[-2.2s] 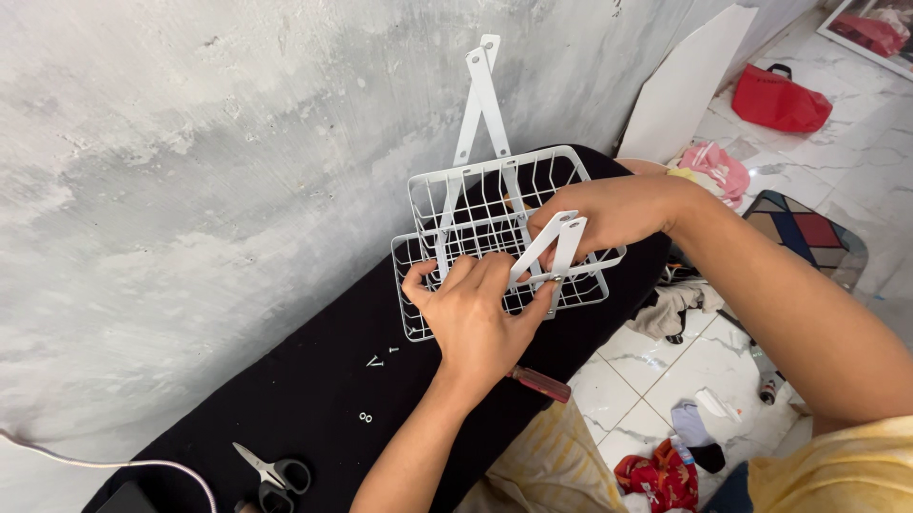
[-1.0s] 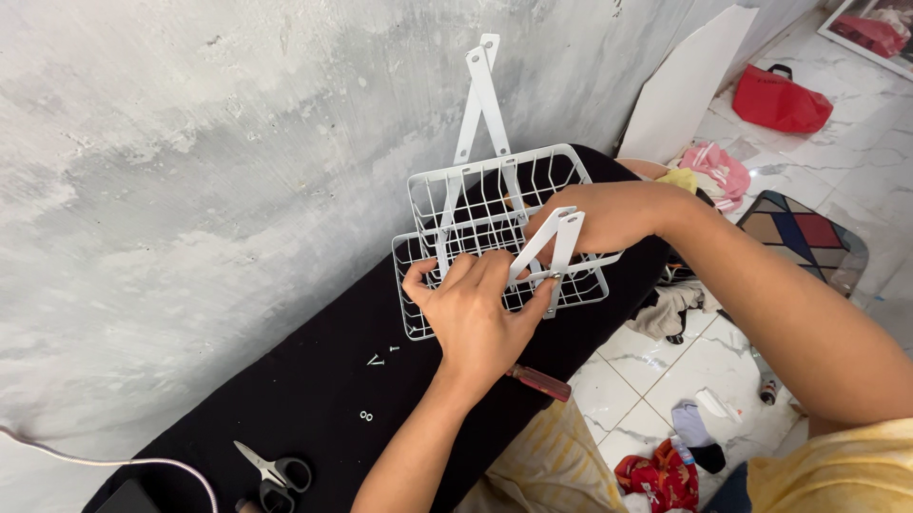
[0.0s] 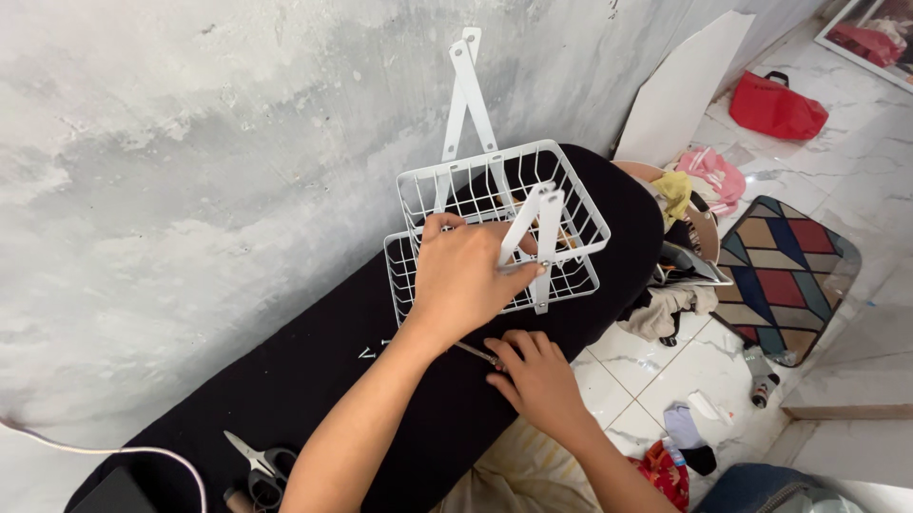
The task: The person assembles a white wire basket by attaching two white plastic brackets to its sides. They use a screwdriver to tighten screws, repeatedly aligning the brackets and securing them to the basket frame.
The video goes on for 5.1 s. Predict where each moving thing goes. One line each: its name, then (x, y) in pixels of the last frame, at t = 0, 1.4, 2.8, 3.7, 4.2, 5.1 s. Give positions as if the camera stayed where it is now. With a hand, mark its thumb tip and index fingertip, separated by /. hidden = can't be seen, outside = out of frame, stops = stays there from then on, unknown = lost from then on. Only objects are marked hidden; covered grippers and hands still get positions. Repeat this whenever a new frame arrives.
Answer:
red-handled screwdriver: (502, 365) (614, 357) stops
left hand: (540, 269)/(530, 254) (544, 271)/(544, 263) (541, 270)/(542, 264) (541, 270)/(545, 257) (542, 270)/(546, 262) (543, 267)/(552, 262)
right hand: (493, 381)/(492, 345) (624, 391)/(641, 364) (629, 391)/(662, 370) (637, 389)/(659, 364) (636, 394)/(664, 383) (622, 399)/(647, 387)

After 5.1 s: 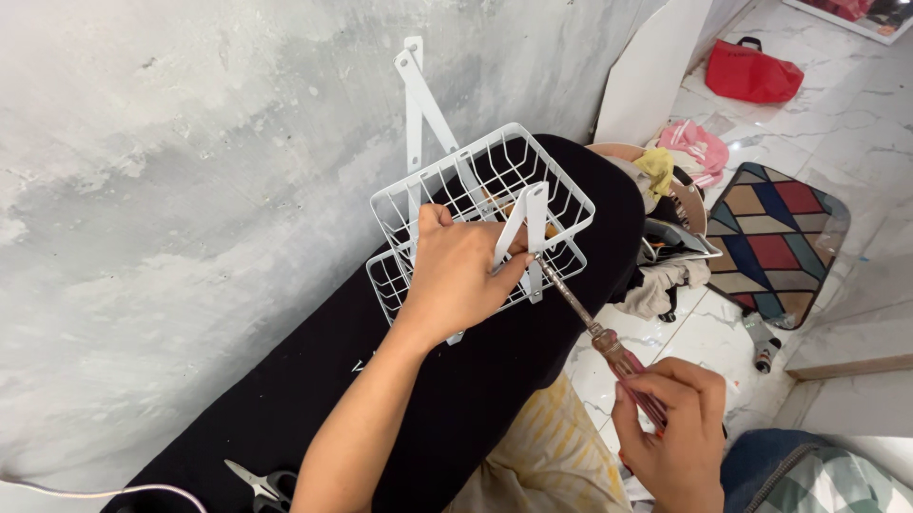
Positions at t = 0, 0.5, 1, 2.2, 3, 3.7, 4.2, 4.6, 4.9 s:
right hand: (620, 384)/(643, 370) (627, 382)/(658, 366) (626, 379)/(659, 360) (637, 383)/(654, 361) (615, 385)/(654, 366) (625, 377)/(648, 359) (615, 378)/(636, 361) (621, 371)/(632, 345) (632, 370)/(632, 347)

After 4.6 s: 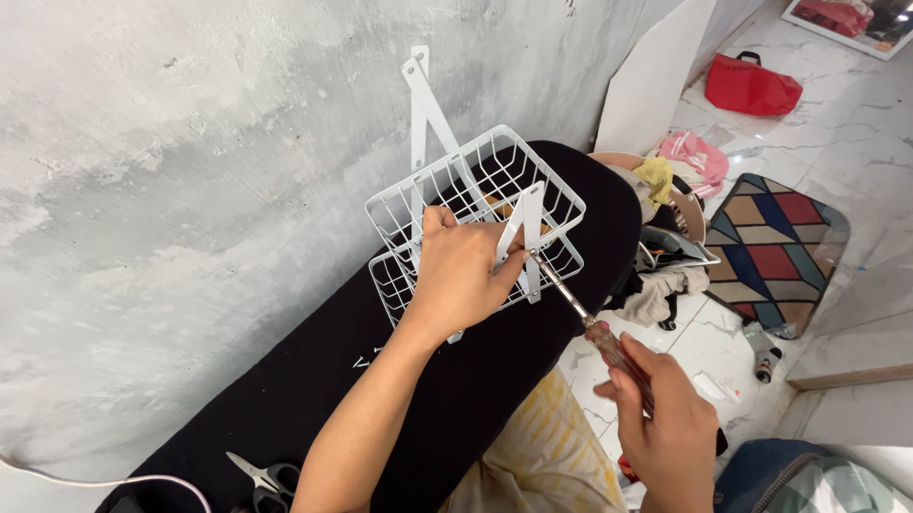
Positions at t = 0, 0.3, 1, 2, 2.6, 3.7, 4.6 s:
white two-tier wire basket with brackets: (476, 225) (478, 227) (484, 226) (479, 229) (481, 229) (484, 230) (495, 230)
red-handled screwdriver: (596, 332) (599, 335) (502, 349) (508, 348) (508, 348) (508, 348) (518, 348)
left hand: (521, 256)/(528, 257) (524, 259)/(532, 256) (504, 238)/(513, 238) (500, 241)/(504, 240) (509, 239)/(509, 237) (509, 241)/(513, 241) (516, 271)/(485, 234)
right hand: (617, 367)/(627, 342) (628, 366)/(628, 344) (513, 355)/(515, 336) (515, 239)/(525, 216) (518, 240)/(530, 215) (520, 238)/(533, 218) (538, 361)/(532, 331)

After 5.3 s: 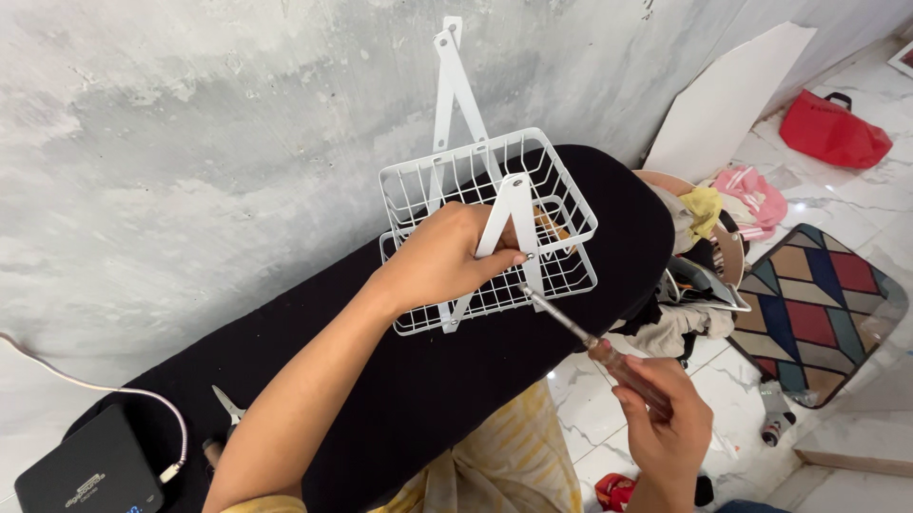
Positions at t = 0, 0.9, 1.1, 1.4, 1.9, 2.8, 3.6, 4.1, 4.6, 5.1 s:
white two-tier wire basket with brackets: (488, 224) (485, 227) (483, 227) (483, 229) (484, 230) (481, 228) (489, 233) (512, 233) (547, 224) (475, 213)
red-handled screwdriver: (601, 351) (585, 353) (579, 351) (583, 354) (581, 358) (561, 379) (473, 368) stops
left hand: (519, 261)/(523, 252) (519, 261)/(515, 256) (519, 262)/(513, 257) (518, 263)/(509, 260) (517, 263)/(508, 260) (504, 267)/(500, 232) (326, 240)/(317, 198) (325, 218)/(321, 188) (405, 244)/(365, 164) (384, 227)/(356, 173)
right hand: (619, 383)/(637, 358) (599, 399)/(614, 391) (590, 396)/(618, 383) (608, 391)/(615, 362) (588, 391)/(609, 386) (589, 407)/(595, 396) (482, 295)/(466, 294) (567, 291)/(555, 291) (626, 219)/(612, 212) (549, 165)/(551, 196)

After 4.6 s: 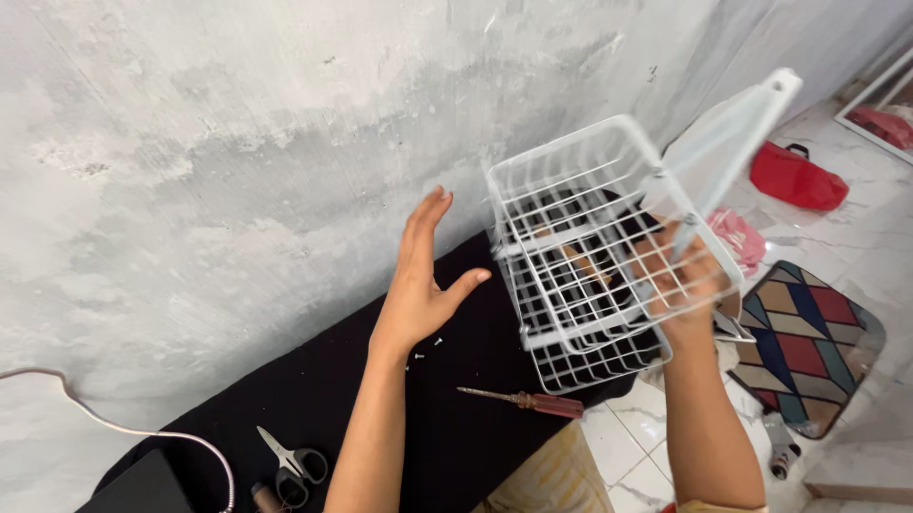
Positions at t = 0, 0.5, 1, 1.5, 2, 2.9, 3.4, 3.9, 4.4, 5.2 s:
white two-tier wire basket with brackets: (605, 256) (537, 247) (535, 233) (540, 227) (538, 230) stops
left hand: (490, 275)/(453, 203) (468, 260)/(442, 211) (506, 259)/(491, 250) (533, 272)/(524, 258) (529, 271)/(521, 267) (528, 262)/(515, 261) stops
right hand: (682, 251)/(666, 245) (593, 204)/(594, 232) (576, 170)/(570, 188) (587, 297)/(602, 282) (566, 290)/(555, 293) (564, 291)/(552, 301) stops

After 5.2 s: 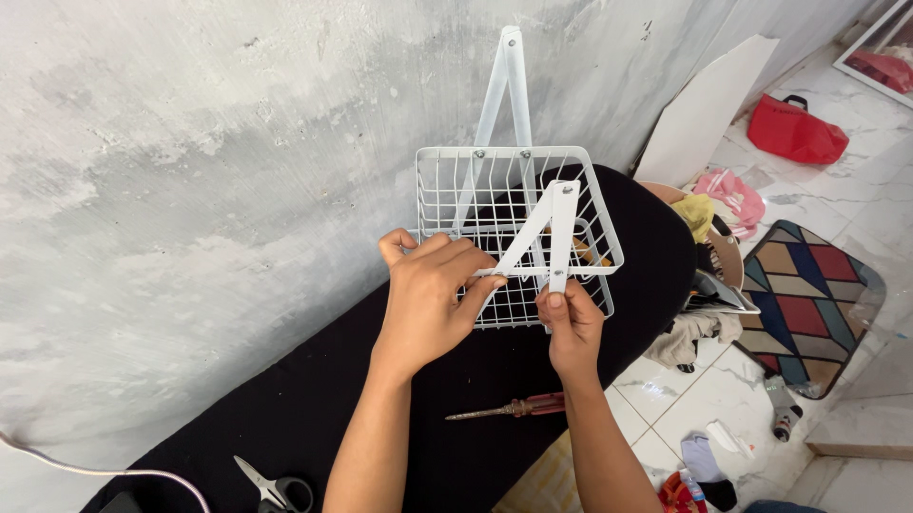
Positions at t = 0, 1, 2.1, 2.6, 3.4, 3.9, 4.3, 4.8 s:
white two-tier wire basket with brackets: (512, 234) (512, 232) (500, 237) (497, 237) (496, 236) (499, 236) (493, 232) (500, 250)
right hand: (552, 294)/(540, 308) (551, 293)/(540, 308) (427, 374)/(426, 371) (517, 329)/(520, 321) (503, 281)/(512, 277) (512, 274)/(524, 274) (503, 304)/(512, 300) (397, 427)/(385, 407)

